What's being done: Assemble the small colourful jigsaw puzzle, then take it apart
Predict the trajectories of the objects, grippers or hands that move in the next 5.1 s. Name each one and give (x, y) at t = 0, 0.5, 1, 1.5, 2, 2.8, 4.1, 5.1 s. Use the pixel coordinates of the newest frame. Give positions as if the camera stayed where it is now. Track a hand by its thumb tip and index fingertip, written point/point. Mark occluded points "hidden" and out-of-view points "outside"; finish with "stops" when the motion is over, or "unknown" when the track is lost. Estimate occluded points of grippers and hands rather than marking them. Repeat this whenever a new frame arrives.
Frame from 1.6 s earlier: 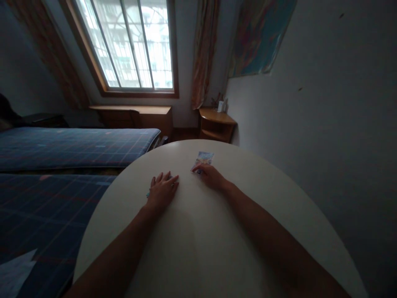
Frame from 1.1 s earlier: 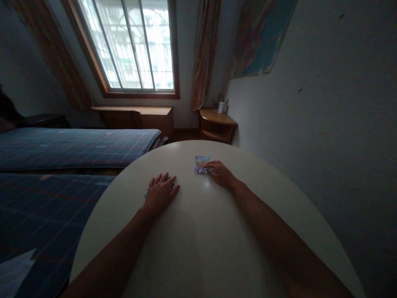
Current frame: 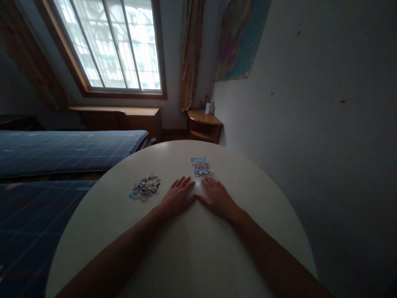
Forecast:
pile of jigsaw pieces: (145, 188) (145, 188) (145, 188) (145, 188) (145, 188) (148, 185) (190, 208) (194, 208)
right hand: (198, 195)/(200, 180) (202, 188)/(206, 173) (201, 203)/(203, 185) (201, 202)/(202, 184) (200, 203)/(203, 184) (201, 202)/(203, 184) (200, 217)/(194, 206) (205, 201)/(201, 197)

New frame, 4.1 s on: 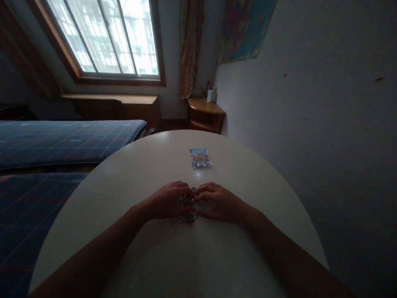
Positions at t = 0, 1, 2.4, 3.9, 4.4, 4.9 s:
left hand: (192, 209)/(194, 200) (193, 205)/(193, 206) (175, 197)/(175, 193) (176, 205)/(174, 202) (171, 213)/(170, 206) (167, 205)/(165, 206)
right hand: (200, 214)/(193, 202) (206, 196)/(202, 192) (204, 191)/(202, 188) (204, 202)/(204, 202) (211, 182)/(209, 181) (205, 207)/(203, 202)

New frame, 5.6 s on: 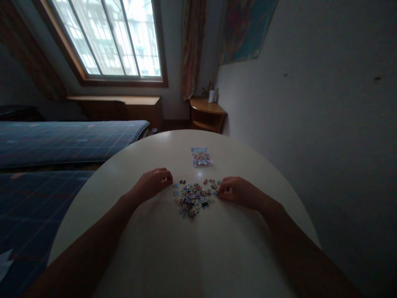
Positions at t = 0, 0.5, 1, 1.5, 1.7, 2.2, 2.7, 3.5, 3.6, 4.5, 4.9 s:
left hand: (171, 181)/(171, 182) (188, 189)/(188, 187) (187, 188)/(187, 186) (166, 177)/(168, 179) (166, 177)/(168, 178) (174, 177)/(175, 178) (185, 214)/(188, 209) (185, 204)/(184, 197) (185, 203)/(183, 195) (184, 198)/(184, 197) (184, 196)/(185, 196)
right hand: (220, 195)/(220, 197) (212, 201)/(212, 200) (217, 203)/(218, 203) (197, 202)/(198, 199) (199, 201)/(198, 199) (215, 181)/(216, 183) (207, 201)/(207, 199) (206, 210)/(202, 205) (214, 202)/(211, 197) (220, 188)/(216, 188) (191, 201)/(189, 195)

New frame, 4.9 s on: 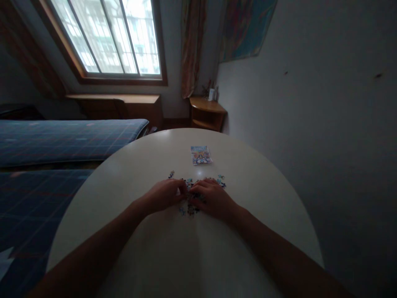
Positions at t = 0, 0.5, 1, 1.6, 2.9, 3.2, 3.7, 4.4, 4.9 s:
left hand: (183, 195)/(184, 195) (186, 194)/(186, 196) (177, 179)/(178, 181) (178, 174)/(180, 176) (181, 200)/(183, 202) (175, 207)/(179, 201) (171, 194)/(173, 195) (173, 203)/(174, 200) (173, 203)/(175, 205)
right hand: (190, 200)/(188, 194) (193, 195)/(190, 192) (208, 176)/(207, 173) (218, 169)/(216, 169) (193, 213)/(192, 209) (194, 212)/(191, 208) (196, 208)/(195, 204) (201, 201)/(200, 197) (199, 209)/(199, 200)

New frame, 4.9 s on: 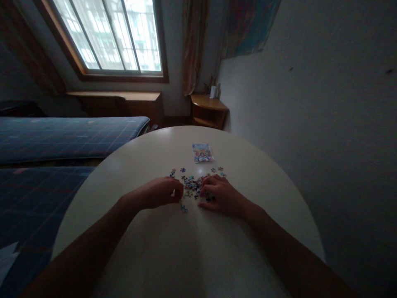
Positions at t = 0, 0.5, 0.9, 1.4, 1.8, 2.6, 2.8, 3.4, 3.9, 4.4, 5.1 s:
pile of jigsaw pieces: (194, 187) (194, 187) (195, 185) (197, 186) (200, 185) (190, 187) (186, 184) (171, 172) (170, 171) (175, 171) (173, 167)
left hand: (176, 200)/(177, 202) (172, 200)/(175, 202) (171, 208)/(177, 202) (192, 197)/(195, 179) (190, 187)/(189, 170) (180, 168)/(183, 165) (180, 168)/(183, 163) (168, 159)/(173, 156) (204, 215)/(206, 178) (183, 181)/(181, 163) (188, 183)/(190, 178)
right hand: (201, 206)/(201, 197) (200, 205)/(200, 205) (190, 210)/(184, 189) (198, 197)/(201, 174) (204, 194)/(210, 170) (189, 224)/(191, 178) (180, 219)/(188, 175) (160, 186)/(170, 162) (203, 170)/(199, 159) (212, 165)/(211, 159) (204, 176)/(201, 170)

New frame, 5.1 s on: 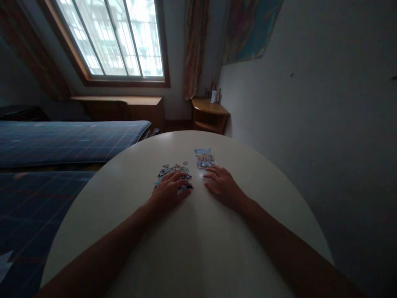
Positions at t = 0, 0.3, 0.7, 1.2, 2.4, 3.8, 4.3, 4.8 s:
dark jigsaw piece: (190, 187) (192, 190) (203, 199) (200, 203) hidden (201, 191) (203, 195) (204, 199)
light blue jigsaw piece: hidden hidden hidden hidden (191, 198) (203, 183) stops
left hand: (188, 190)/(191, 185) (189, 190)/(192, 191) (197, 209)/(203, 203) (186, 191)/(189, 192) (187, 195)/(189, 196) (184, 195)/(192, 192) (185, 192)/(191, 187) (190, 200)/(198, 202)
right hand: (206, 183)/(202, 177) (197, 192)/(193, 185) (207, 199)/(200, 197) (204, 202)/(201, 199) (197, 200)/(193, 197) (202, 196)/(199, 190) (205, 199)/(201, 192) (209, 200)/(201, 198)

